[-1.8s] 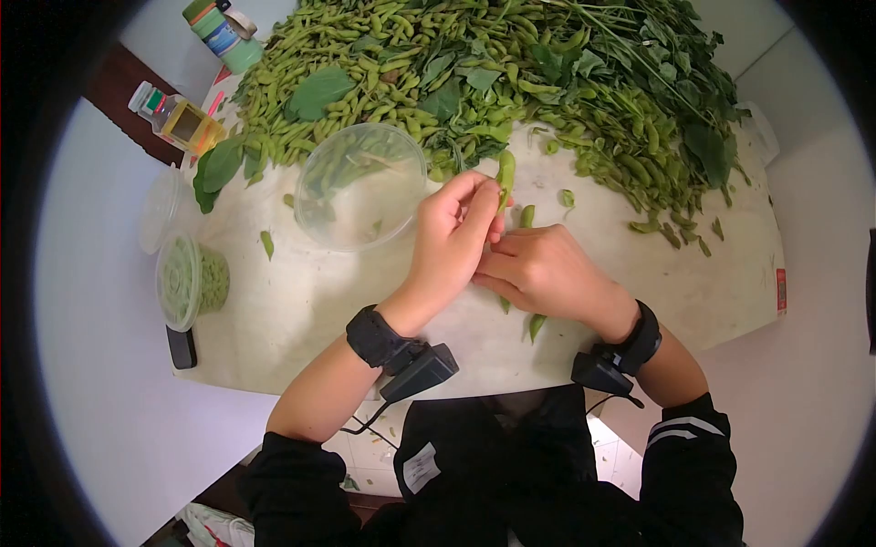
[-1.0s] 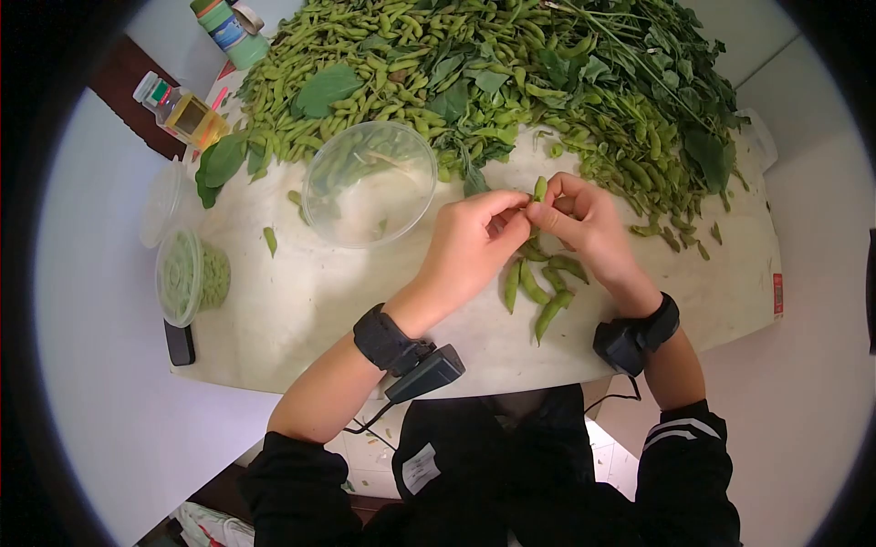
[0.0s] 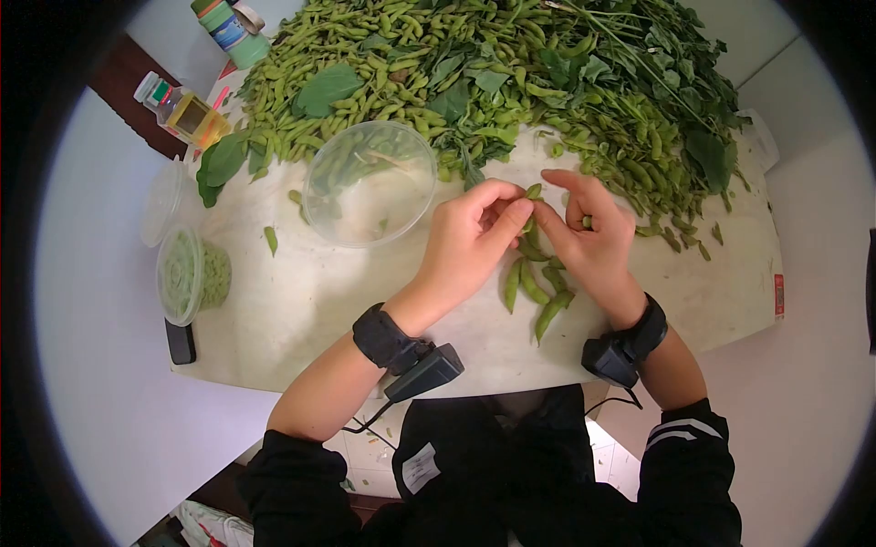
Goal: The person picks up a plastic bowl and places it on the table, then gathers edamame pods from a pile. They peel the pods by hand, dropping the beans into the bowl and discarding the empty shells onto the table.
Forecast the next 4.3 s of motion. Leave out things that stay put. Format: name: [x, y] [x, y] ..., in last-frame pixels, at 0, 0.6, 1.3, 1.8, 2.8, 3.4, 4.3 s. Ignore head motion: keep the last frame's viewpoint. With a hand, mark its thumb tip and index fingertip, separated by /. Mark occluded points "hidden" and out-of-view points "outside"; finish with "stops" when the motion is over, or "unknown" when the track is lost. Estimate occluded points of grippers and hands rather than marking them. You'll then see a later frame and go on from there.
green edamame pod: [532, 197] [524, 210] [530, 216] [532, 214] [528, 201] [513, 199] [533, 198]
right hand: [544, 206]/[550, 175] [533, 218]/[523, 191] [537, 209]/[528, 203] [542, 200]/[529, 200] [553, 193]/[550, 189] [533, 204]/[528, 196] [561, 189]/[571, 226]

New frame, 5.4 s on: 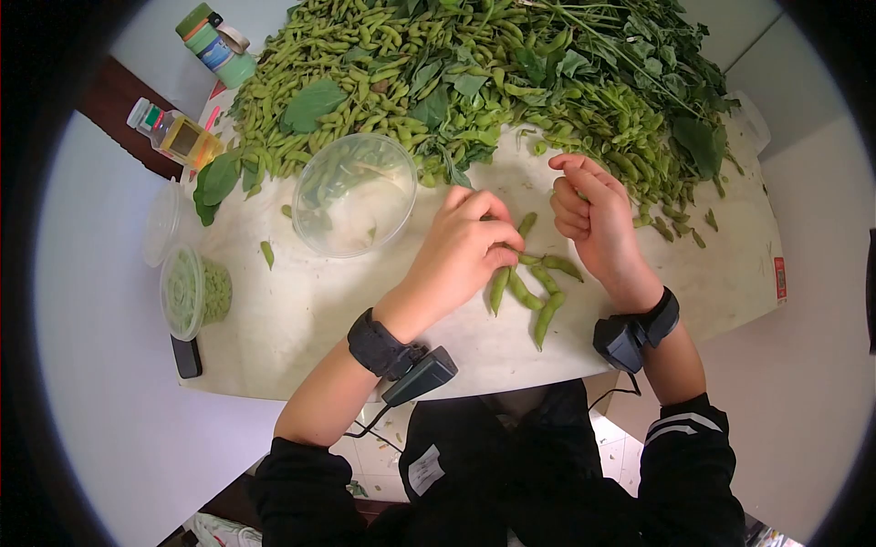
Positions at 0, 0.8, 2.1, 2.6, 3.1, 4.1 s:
green edamame pod: [524, 257] [520, 206] [508, 238] [516, 213] [512, 212] [516, 204]
left hand: [508, 257]/[515, 247] [506, 217]/[499, 208] [493, 214]/[509, 224] [507, 195]/[520, 219] [514, 209]/[513, 227] [506, 211]/[510, 225]
right hand: [572, 167]/[557, 164] [543, 177]/[544, 231] [517, 237]/[521, 256] [537, 194]/[531, 230] [523, 198]/[531, 223] [514, 210]/[517, 231]

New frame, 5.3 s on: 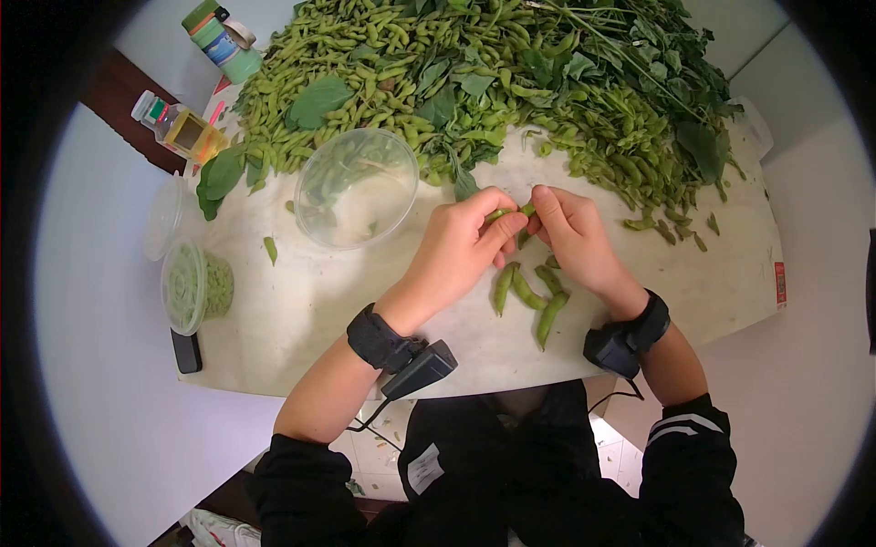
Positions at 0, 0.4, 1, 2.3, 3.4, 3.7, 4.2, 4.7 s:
green edamame pod: [515, 212] [516, 220] [519, 210] [531, 218] [511, 217] [506, 217] [521, 210] [515, 205]
handful of shelled edamame beans: hidden hidden hidden [582, 208] [561, 225] [556, 229] hidden hidden
left hand: [521, 220]/[514, 225] [515, 222]/[505, 241] [505, 197]/[503, 225] [521, 213]/[520, 227] [500, 193]/[493, 170] [529, 222]/[508, 165] [518, 220]/[508, 205] [519, 212]/[514, 205]
right hand: [536, 191]/[530, 229] [533, 202]/[530, 233] [530, 204]/[531, 223] [586, 171]/[575, 212] [631, 149]/[605, 150] [547, 182]/[541, 229] [532, 195]/[534, 225] [532, 201]/[529, 225]

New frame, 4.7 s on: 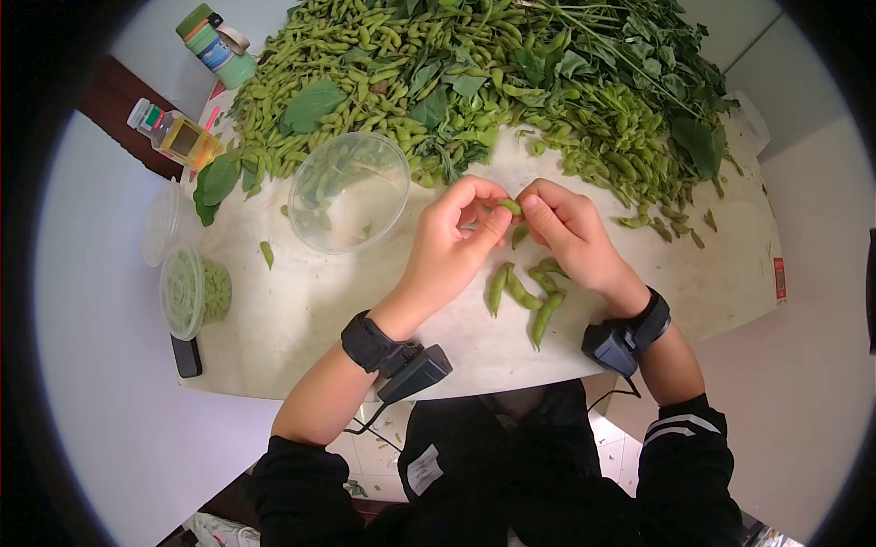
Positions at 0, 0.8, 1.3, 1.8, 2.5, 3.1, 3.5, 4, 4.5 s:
green edamame pod: [506, 205] [509, 215] [511, 225] [512, 230] [506, 205] [508, 208] [517, 216] [509, 200] [514, 206]
left hand: [511, 213]/[506, 205] [503, 212]/[496, 215] [502, 222]/[498, 225] [490, 228]/[501, 232] [508, 211]/[505, 217] [507, 223]/[506, 219] [515, 228]/[517, 231] [508, 213]/[511, 208] [514, 218]/[517, 222]
right hand: [524, 202]/[522, 225] [523, 216]/[517, 208] [528, 229]/[521, 224] [528, 231]/[519, 232] [524, 214]/[527, 210] [518, 220]/[526, 213] [535, 204]/[528, 201] [517, 209]/[521, 212] [518, 205]/[523, 216]

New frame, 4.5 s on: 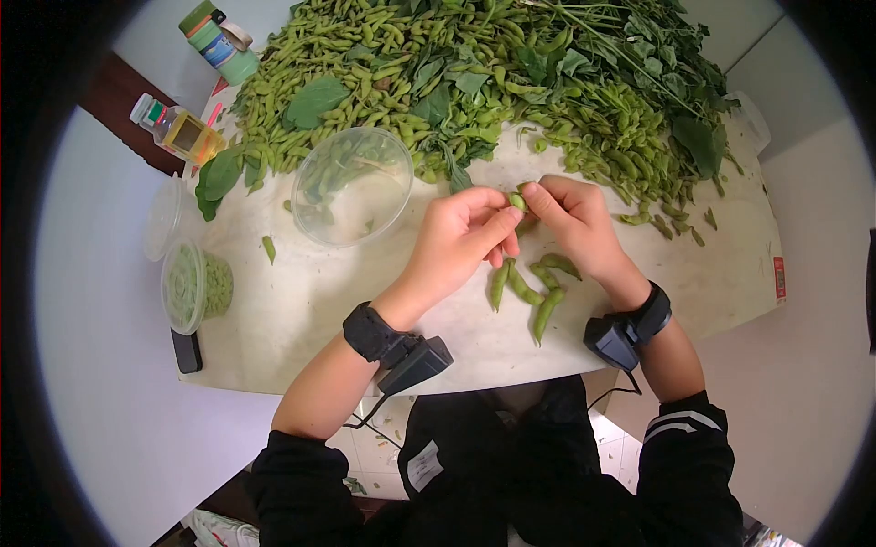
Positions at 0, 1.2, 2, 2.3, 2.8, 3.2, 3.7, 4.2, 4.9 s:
green edamame pod: [516, 201] [514, 203] [518, 207] [530, 221] [517, 210] [521, 207] [534, 216] [533, 215] [515, 187]
handful of shelled edamame beans: hidden [561, 213] [565, 210] [565, 208] [565, 205] [562, 210] [558, 216] [554, 222] [581, 198]
left hand: [516, 213]/[519, 217] [505, 204]/[511, 216] [514, 214]/[511, 232] [519, 215]/[519, 229] [506, 199]/[509, 216] [512, 206]/[513, 222] [520, 214]/[521, 229] [517, 211]/[521, 229] [499, 188]/[506, 203]
right hand: [520, 200]/[524, 211] [522, 212]/[512, 184] [522, 215]/[518, 205] [538, 209]/[535, 213] [522, 210]/[523, 197] [523, 207]/[528, 222] [543, 202]/[536, 226] [543, 177]/[537, 211] [578, 155]/[565, 193]

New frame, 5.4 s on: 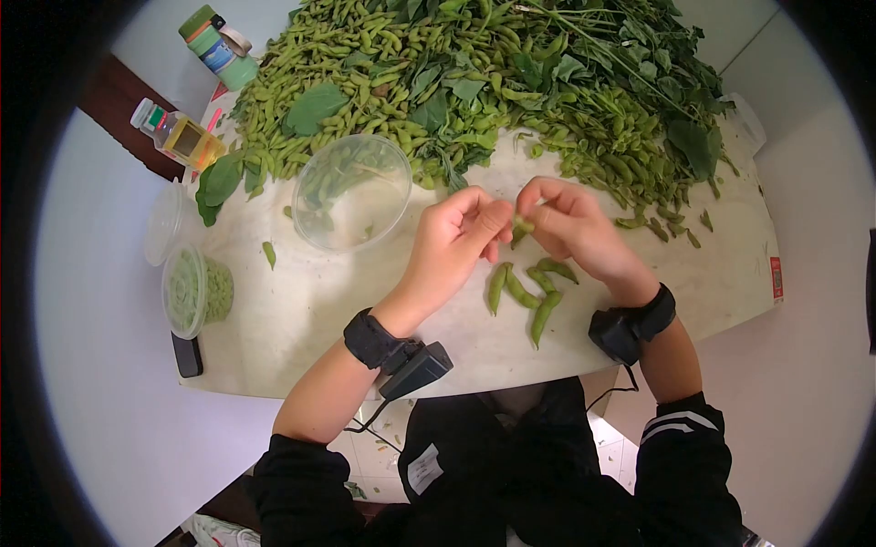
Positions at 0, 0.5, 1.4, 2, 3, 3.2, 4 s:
short green edamame pod: [519, 237] [523, 224] [497, 208] [511, 213] [508, 237] [508, 242] [507, 226]
left hand: [505, 204]/[506, 226] [517, 253]/[522, 240] [503, 216]/[499, 203] [498, 217]/[493, 210] [497, 232]/[499, 233] [499, 236]/[502, 234] [501, 225]/[500, 221]
right hand: [532, 202]/[524, 209] [613, 150]/[583, 152] [536, 177]/[534, 233] [522, 208]/[532, 246] [516, 236]/[533, 269] [517, 243]/[536, 272] [515, 229]/[528, 263]

